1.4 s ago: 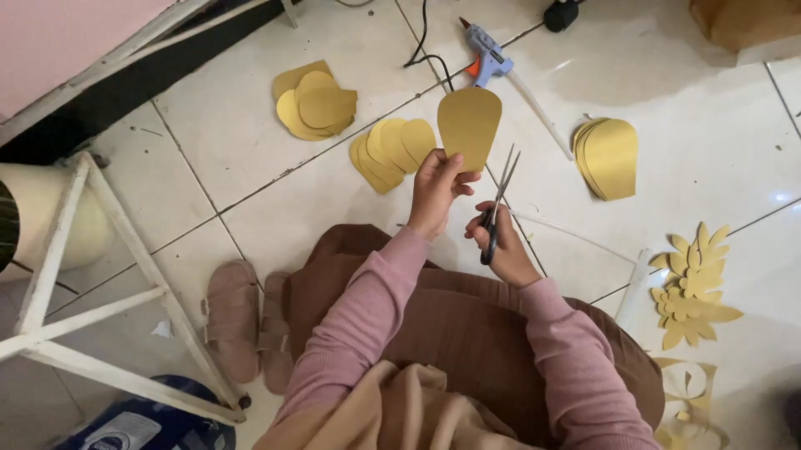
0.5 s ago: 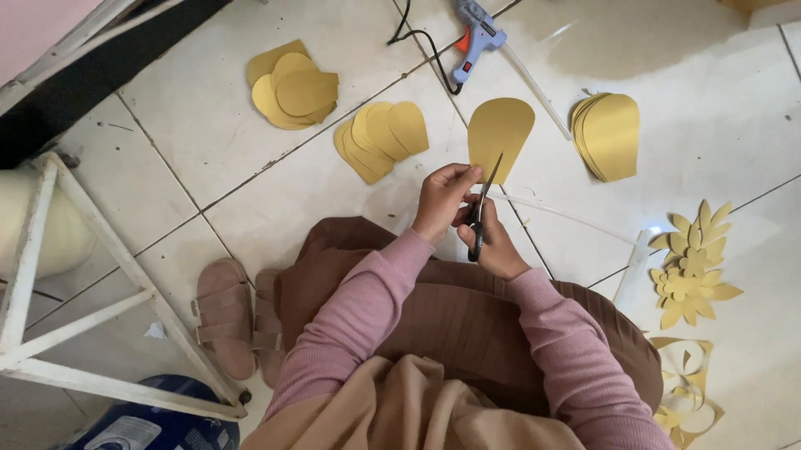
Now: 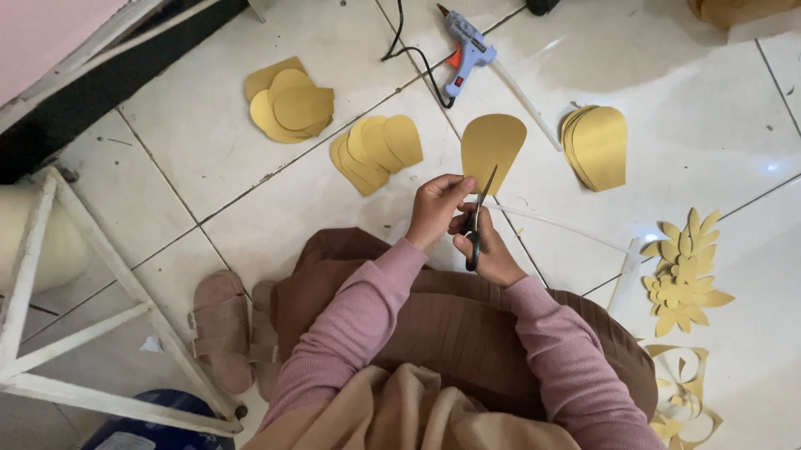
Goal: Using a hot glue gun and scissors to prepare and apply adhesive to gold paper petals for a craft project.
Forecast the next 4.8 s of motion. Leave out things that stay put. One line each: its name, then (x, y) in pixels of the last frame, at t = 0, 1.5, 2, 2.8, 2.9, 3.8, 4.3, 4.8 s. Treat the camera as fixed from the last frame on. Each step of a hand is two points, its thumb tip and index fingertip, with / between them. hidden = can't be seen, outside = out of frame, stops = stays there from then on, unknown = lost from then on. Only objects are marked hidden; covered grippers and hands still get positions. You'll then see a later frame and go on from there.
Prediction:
right hand: (452, 237)/(459, 208) (453, 234)/(457, 219) (451, 234)/(459, 222) (450, 235)/(458, 221) (451, 234)/(459, 220) stops

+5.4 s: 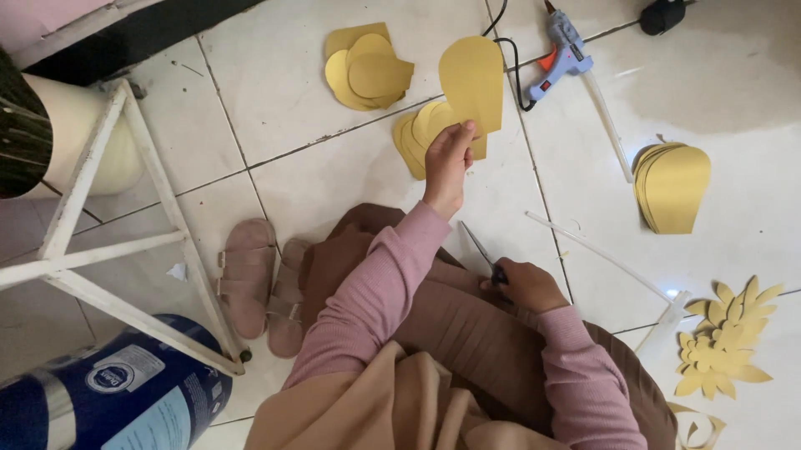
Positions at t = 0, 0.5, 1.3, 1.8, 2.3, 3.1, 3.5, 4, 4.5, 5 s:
black-handled scissors: (487, 259) (492, 258) (494, 260) (491, 245) (472, 236) (472, 240) (484, 239) (650, 260) (692, 256) (679, 266)
gold paper petal: (472, 84) (466, 81) (368, 71) stops
left hand: (472, 121)/(471, 129) (469, 119)/(469, 126) (517, 155)/(518, 150) (501, 159)/(507, 150) (503, 154)/(511, 152) (494, 157)/(499, 151) (493, 158)/(498, 152) (495, 162)/(499, 155) (519, 248)/(502, 248) (480, 227)/(487, 207)
right hand: (498, 287)/(498, 271) (501, 284)/(501, 269) (503, 284)/(504, 271) (498, 268)/(501, 258) (477, 259)/(479, 250) (482, 262)/(481, 249) (491, 261)/(492, 251) (623, 266)/(627, 278) (654, 257)/(672, 266) (559, 157)/(577, 159)

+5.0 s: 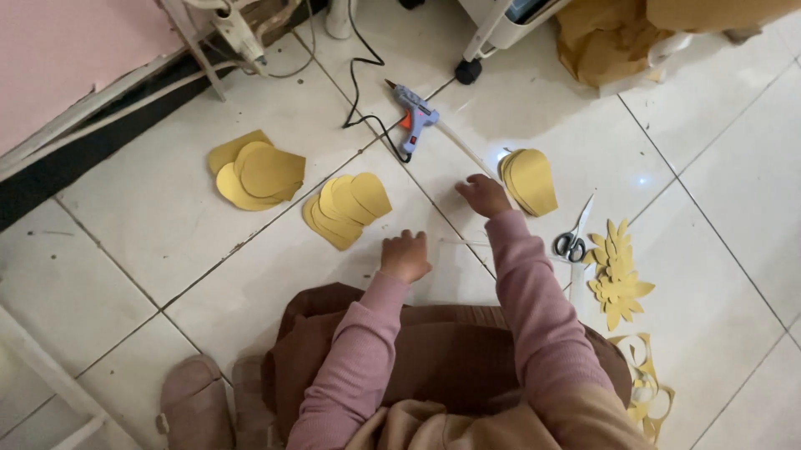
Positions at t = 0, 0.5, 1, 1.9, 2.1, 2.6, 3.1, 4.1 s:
blue hot glue gun: (417, 112) (417, 112) (417, 112) (417, 112) (414, 110) (492, 120) (735, 342) (667, 372)
stack of gold paper petals: (528, 181) (520, 178) (550, 168) (327, 199) (329, 186) (339, 191) (376, 211) (476, 405)
left hand: (423, 263)/(420, 243) (431, 257)/(417, 236) (458, 238)/(437, 218) (320, 184)/(328, 185) (325, 177)/(332, 172) (335, 183)/(338, 179) (375, 217)/(377, 197) (477, 425)/(472, 390)
right hand: (456, 184)/(468, 180) (523, 196)/(560, 190) (539, 198)/(541, 188) (408, 134)/(427, 139) (393, 129)/(414, 135) (477, 145)/(479, 151) (697, 345)/(700, 313) (630, 386)/(635, 352)

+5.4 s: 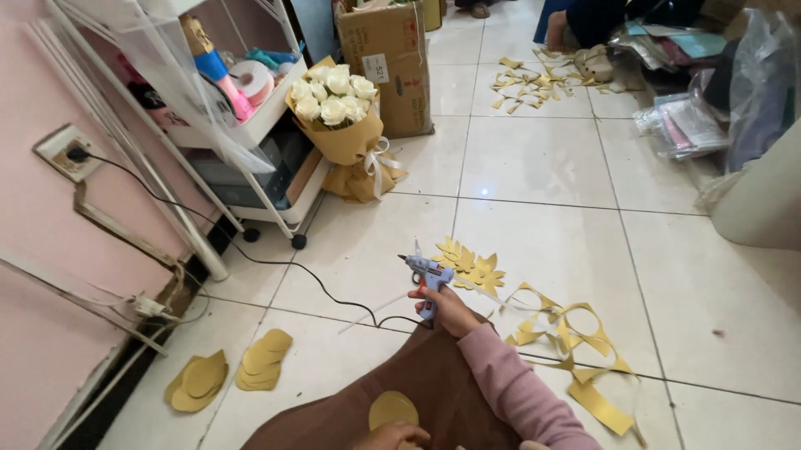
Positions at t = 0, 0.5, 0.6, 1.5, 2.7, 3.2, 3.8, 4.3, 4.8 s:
blue hot glue gun: (431, 274) (434, 272) (432, 270) (423, 275) (431, 273) (415, 288) (383, 308) (400, 292) (376, 340)
stack of gold paper petals: (393, 416) (392, 419) (392, 420) (390, 425) (402, 427) (390, 437) stops
gold paper petal: hidden hidden hidden hidden hidden (385, 411) (366, 363) (343, 329) (297, 323)
left hand: outside/(429, 437) (391, 381)/(378, 361) (389, 388)/(376, 369) (393, 413)/(383, 396) (393, 409)/(386, 405) (363, 386)/(364, 391) (342, 332)/(339, 334) (347, 331)/(345, 330) (302, 342)/(294, 336)
right hand: (421, 287)/(418, 285) (421, 286)/(417, 282) (422, 284)/(419, 281) (414, 292)/(413, 287) (419, 289)/(418, 280) (406, 304)/(408, 304) (365, 330)/(364, 317) (379, 303)/(373, 308) (366, 359)/(372, 342)

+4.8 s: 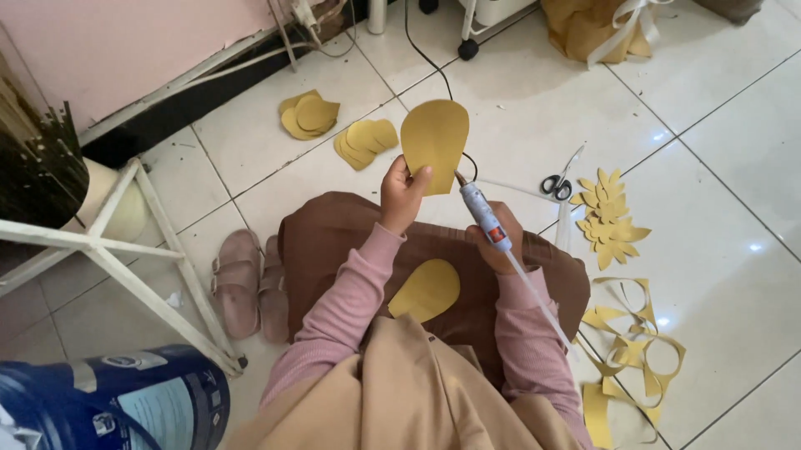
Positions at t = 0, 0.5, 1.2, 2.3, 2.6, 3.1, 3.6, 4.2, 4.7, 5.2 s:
blue hot glue gun: (484, 216) (485, 217) (487, 219) (488, 210) (538, 202) (542, 202) (545, 202) (539, 202) stops
gold paper petal: (434, 145) (444, 155) (451, 163) (442, 137) (477, 161) (481, 181) stops
left hand: (426, 166)/(422, 154) (428, 171)/(430, 162) (432, 177)/(434, 170) (423, 156)/(423, 146) (461, 186)/(460, 177) (464, 196)/(466, 188) (463, 202)/(460, 203) (469, 203)/(464, 210) stops
right hand: (464, 226)/(479, 215) (469, 226)/(476, 226) (473, 225)/(481, 237) (475, 218)/(483, 225) (499, 205)/(511, 200) (491, 207)/(514, 202) (496, 204)/(518, 201) (490, 205)/(511, 202) stops

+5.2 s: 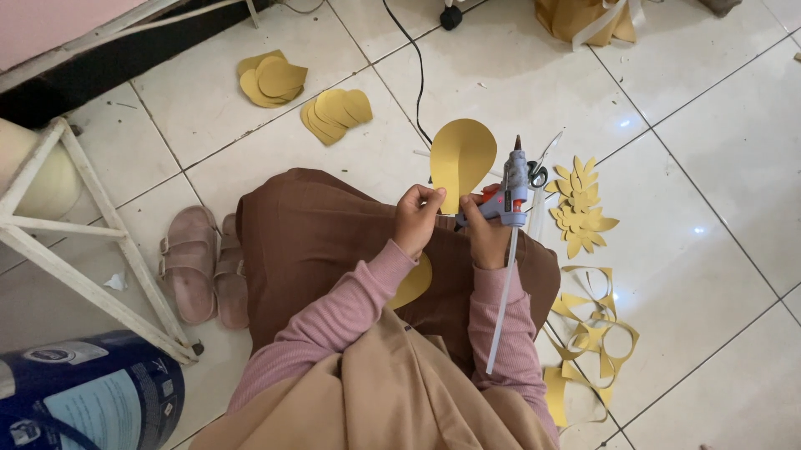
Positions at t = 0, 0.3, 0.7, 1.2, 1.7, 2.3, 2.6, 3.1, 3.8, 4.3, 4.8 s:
blue hot glue gun: (513, 191) (515, 192) (513, 191) (501, 189) (498, 189) (488, 189) (488, 189) (538, 188) stops
gold paper petal: (462, 162) (461, 163) (462, 163) (448, 164) (444, 168) (439, 167) (439, 167) (406, 153) (393, 179) stops
left hand: (441, 189)/(437, 197) (442, 191)/(438, 199) (445, 191)/(434, 195) (440, 191)/(439, 208) (451, 188)/(450, 199) (442, 189)/(441, 198) (443, 190)/(442, 197) (416, 177)/(415, 185) (395, 187)/(387, 200) (405, 256)/(394, 251) (396, 276)/(391, 254)
right hand: (463, 196)/(484, 191) (465, 197)/(485, 191) (465, 198)/(485, 191) (451, 203)/(474, 191) (451, 206)/(472, 194) (442, 208)/(462, 194) (440, 208)/(461, 194) (511, 186)/(510, 188) (514, 191)/(506, 188) stops

